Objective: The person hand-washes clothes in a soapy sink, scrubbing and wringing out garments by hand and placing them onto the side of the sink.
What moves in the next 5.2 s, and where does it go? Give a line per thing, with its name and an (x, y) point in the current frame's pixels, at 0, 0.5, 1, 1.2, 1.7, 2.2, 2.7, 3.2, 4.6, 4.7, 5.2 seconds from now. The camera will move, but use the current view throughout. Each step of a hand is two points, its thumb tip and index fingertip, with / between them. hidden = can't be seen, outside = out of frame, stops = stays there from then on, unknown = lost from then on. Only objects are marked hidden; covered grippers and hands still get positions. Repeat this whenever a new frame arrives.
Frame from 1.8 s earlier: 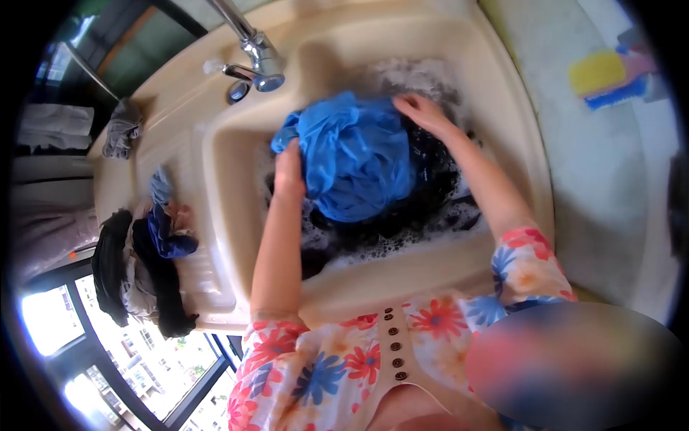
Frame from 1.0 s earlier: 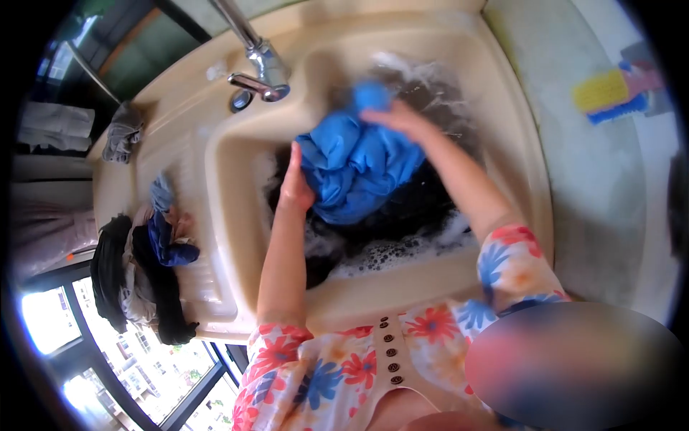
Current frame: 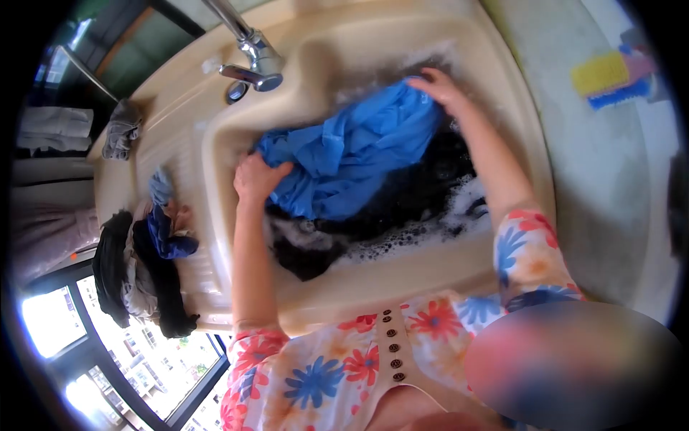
bright blue garment: (347, 153) (361, 169) (370, 181) (362, 157) (366, 160) (374, 182) (358, 166) (360, 181) (220, 177) (277, 196) (345, 137)
left hand: (307, 158)/(291, 151) (290, 133)/(322, 126) (325, 148)/(341, 143) (309, 139)/(308, 148) (306, 137)/(321, 140) (329, 139)/(344, 141) (296, 159)/(278, 158) (317, 137)/(319, 141) unknown
right hand: (400, 93)/(410, 76) (330, 156)/(334, 135) (325, 153)/(333, 144) (382, 92)/(390, 87) (400, 97)/(400, 87) (336, 135)/(340, 134) (403, 86)/(408, 80) (351, 143)/(354, 127) outside (363, 34)/(344, 8) (377, 128)/(377, 111)

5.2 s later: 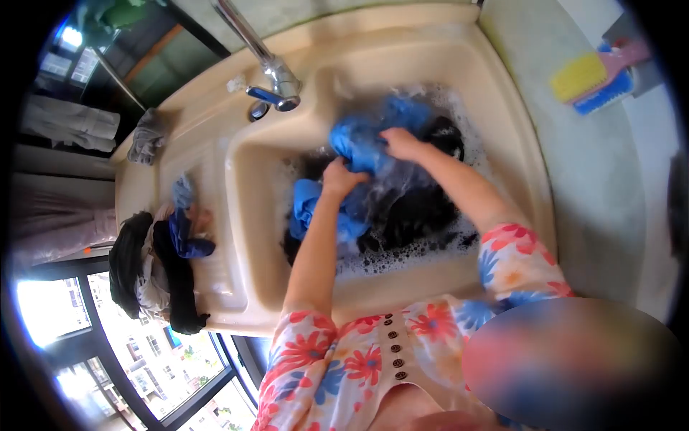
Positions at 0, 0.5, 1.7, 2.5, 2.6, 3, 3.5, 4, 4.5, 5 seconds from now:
bright blue garment: (355, 156) (358, 179) (349, 193) (346, 184) (350, 184) (353, 178) (350, 195) (352, 201) (366, 183) (348, 199)
left hand: (364, 172)/(348, 160) (321, 162)/(344, 154) (324, 163)/(343, 159) (306, 160)/(323, 153) (310, 161)/(326, 158) (331, 165)/(331, 154) (302, 154)/(323, 150) (323, 164)/(334, 155) (350, 183)/(337, 165) (316, 160)/(329, 150)
right hand: (384, 148)/(385, 133) (322, 192)/(328, 184) (322, 207)/(323, 196) (407, 141)/(415, 140) (426, 154)/(432, 157) (397, 165)/(398, 144) (334, 174)/(335, 164) (322, 179)/(326, 177) (377, 148)/(376, 128) (325, 177)/(330, 168)

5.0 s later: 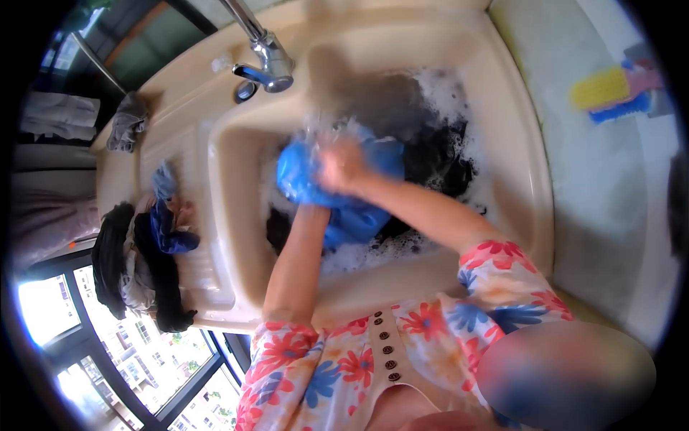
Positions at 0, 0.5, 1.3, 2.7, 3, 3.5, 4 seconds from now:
bright blue garment: (342, 189) (361, 174) (358, 160) (353, 188) (368, 171) (377, 195) (375, 154)
left hand: (308, 145)/(323, 135) (329, 157)/(318, 148) (297, 143)/(286, 142) (305, 140)/(315, 137) (303, 155)/(291, 139) (345, 182)/(344, 160) (310, 124)/(300, 115)
right hand: (318, 165)/(323, 155) (376, 128)/(383, 112) (388, 78)/(395, 81) (314, 175)/(320, 149) (443, 136)/(453, 121) (376, 142)/(373, 127) outside

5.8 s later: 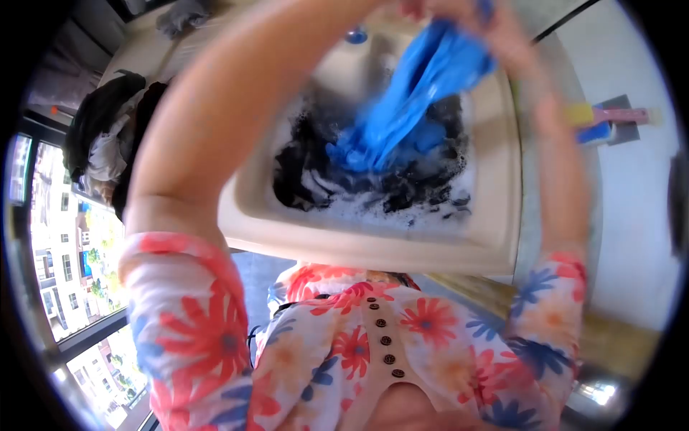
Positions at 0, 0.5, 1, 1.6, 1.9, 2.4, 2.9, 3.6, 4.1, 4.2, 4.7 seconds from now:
bright blue garment: (415, 95) (399, 120) (464, 43) (420, 72) (390, 114) (448, 14) (451, 80) (380, 131) (402, 105) (382, 125) (434, 86)
left hand: (438, 51)/(418, 46) (370, 172)/(367, 161) (339, 150)/(340, 139) (333, 147)/(336, 138) (335, 150)/(335, 139) (387, 114)/(370, 48) (376, 136)/(372, 127) (360, 127)/(361, 101) (433, 86)/(436, 33) (387, 123)/(402, 81) (387, 66)/(384, 44)
right hand: (434, 52)/(431, 31) (398, 145)/(396, 139) unknown

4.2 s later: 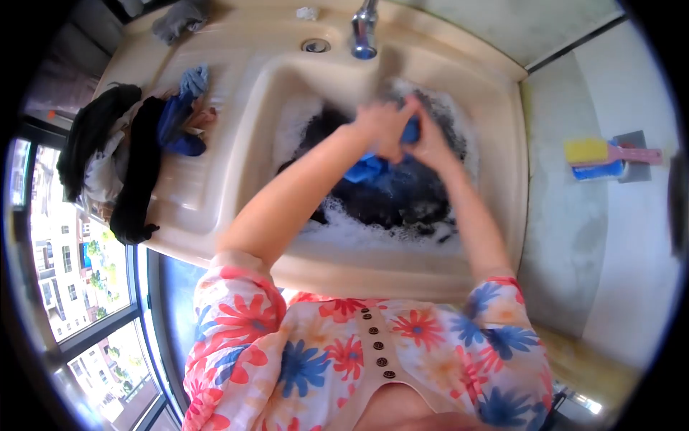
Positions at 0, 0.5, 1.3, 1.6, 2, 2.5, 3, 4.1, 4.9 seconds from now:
bright blue garment: (385, 149) (445, 127) (411, 155) (420, 160) (365, 198) (394, 159) (376, 203) (435, 149) (439, 129)
left hand: (391, 149)/(409, 103) (394, 99)/(392, 66) (401, 156)/(438, 167) (421, 164)/(446, 177) (409, 177)/(382, 162) (386, 119)/(410, 154) (423, 155)/(415, 154) (413, 121)/(401, 117) (393, 143)/(414, 127)
right hand: (402, 145)/(413, 99) (490, 102)/(490, 52) (457, 112)/(418, 89) (446, 87)/(433, 67) (387, 128)/(397, 124) (449, 93)/(421, 60) (385, 98)/(383, 96) (423, 145)/(426, 119) (467, 142)/(448, 107)

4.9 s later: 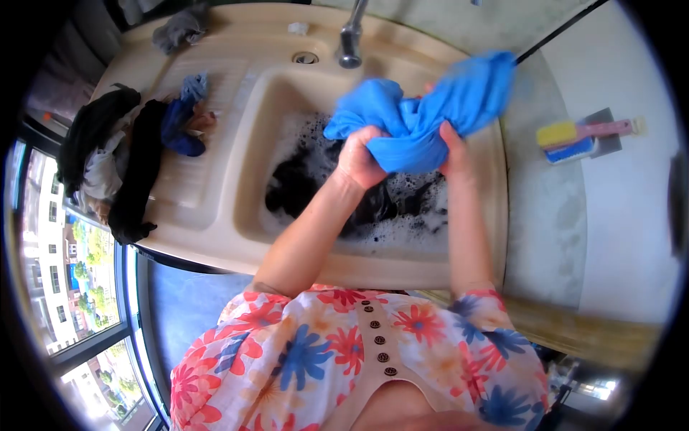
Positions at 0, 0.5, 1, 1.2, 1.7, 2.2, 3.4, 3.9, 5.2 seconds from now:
bright blue garment: (420, 121) (439, 132) (400, 131) (422, 132) (399, 141) (393, 139) (105, 147) (130, 122) (130, 122)
black garment: (355, 192) (355, 192) (355, 192) (355, 192) (355, 192) (355, 192) (356, 193) (361, 188) (359, 162)
left hand: (380, 136)/(397, 122) (400, 145)/(423, 129) (406, 180)/(403, 168) (421, 182)/(428, 165) (422, 194)/(418, 179) (395, 178)/(363, 150) (62, 151)/(54, 153) (292, 164)/(295, 134) (324, 134)/(324, 104)
right hand: (444, 129)/(426, 104) (472, 138)/(428, 112) (394, 147)/(390, 133) (435, 131)/(400, 122) (395, 140)/(396, 138) (403, 128)/(388, 130) (395, 177)/(391, 167) (332, 170)/(328, 137) (384, 209)/(386, 185)

